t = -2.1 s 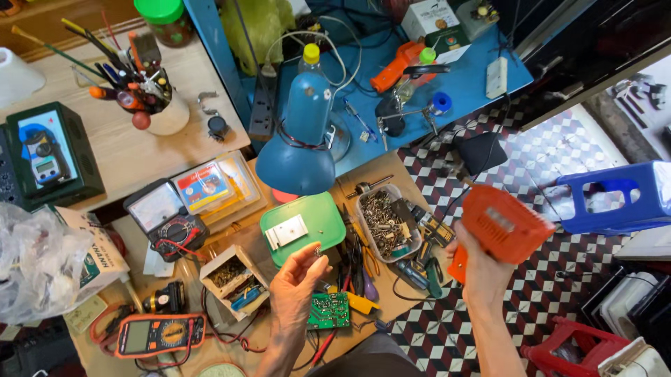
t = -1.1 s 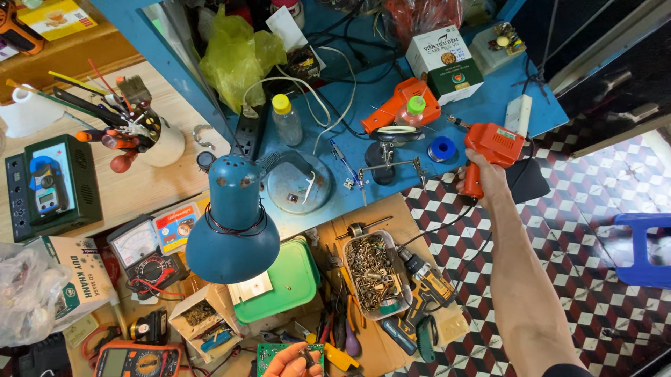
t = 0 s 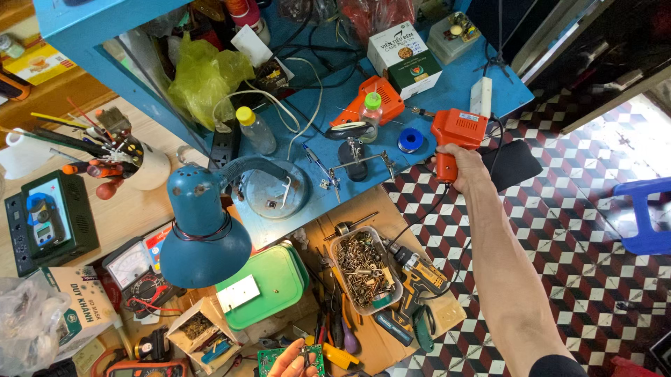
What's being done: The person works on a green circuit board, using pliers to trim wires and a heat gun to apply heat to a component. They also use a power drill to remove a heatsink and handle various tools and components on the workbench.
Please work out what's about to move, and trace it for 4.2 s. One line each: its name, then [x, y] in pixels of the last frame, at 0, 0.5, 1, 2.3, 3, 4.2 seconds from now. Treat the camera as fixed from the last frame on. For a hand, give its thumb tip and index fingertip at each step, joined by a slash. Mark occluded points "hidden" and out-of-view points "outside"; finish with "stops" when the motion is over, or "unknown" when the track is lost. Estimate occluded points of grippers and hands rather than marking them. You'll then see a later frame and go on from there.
orange soldering gun: [458, 130] [468, 136] [466, 238] [351, 271] [342, 274] [342, 274]
green circuit board: [283, 362] [283, 362] [283, 362] outside outside outside
small black electronic component: [304, 356] [317, 353] hidden hidden hidden outside
left hand: [302, 355]/[301, 338] [311, 355]/[315, 337] [402, 288]/[404, 279] outside outside outside
right hand: [441, 147]/[444, 144] [456, 147]/[450, 157] [460, 260]/[446, 263] [367, 271]/[360, 285] [334, 364]/[338, 351] outside

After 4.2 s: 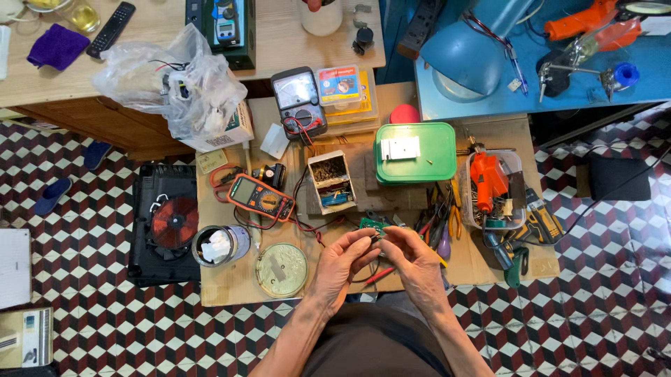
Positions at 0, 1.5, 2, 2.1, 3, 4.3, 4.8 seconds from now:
green circuit board: [373, 225] [377, 248] [450, 237] [450, 237] [408, 329] [401, 225] [376, 231]
small black electronic component: [377, 237] [305, 292] [309, 283] [314, 281] hidden hidden hidden
left hand: [363, 239]/[372, 232] [300, 289]/[303, 285] [303, 280]/[309, 276] [307, 279]/[312, 275] [349, 274]/[352, 271] [330, 256]/[330, 252] [336, 261]/[334, 254]
right hand: [388, 245]/[386, 234] [394, 269]/[390, 231] [434, 263]/[467, 226] [435, 262]/[469, 225] [403, 357]/[433, 304] [418, 242]/[398, 203] [385, 246]/[370, 218]

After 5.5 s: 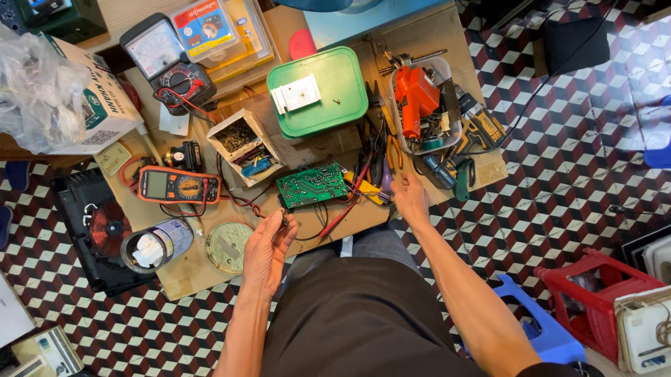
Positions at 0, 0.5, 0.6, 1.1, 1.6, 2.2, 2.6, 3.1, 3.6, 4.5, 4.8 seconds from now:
small black electronic component: [283, 223] [285, 206] [285, 202] [298, 140] [301, 72] [299, 59] [301, 60] [304, 70] [306, 73] [310, 52] [329, 69]
flat metal file: hidden hidden hidden [375, 143] [352, 90] [332, 79] [327, 74] [314, 72] [308, 68] [356, 61] [329, 63]
left hand: [275, 217]/[282, 214] [288, 218]/[290, 208] [288, 209]/[284, 194] [301, 152]/[290, 142] [305, 84]/[296, 73] [295, 67]/[294, 62] [296, 69]/[301, 62] [292, 70]/[302, 69] [294, 66]/[304, 70] [300, 48]/[309, 55] [321, 65]/[327, 68]
right hand: [393, 183]/[404, 175] [375, 146]/[377, 133] [370, 129]/[370, 123] [378, 157]/[383, 160] [364, 133]/[348, 123] [349, 99]/[328, 95] [343, 98]/[327, 78] [344, 105]/[328, 85] [330, 99]/[320, 78] [369, 76]/[352, 59] [343, 89]/[333, 68]

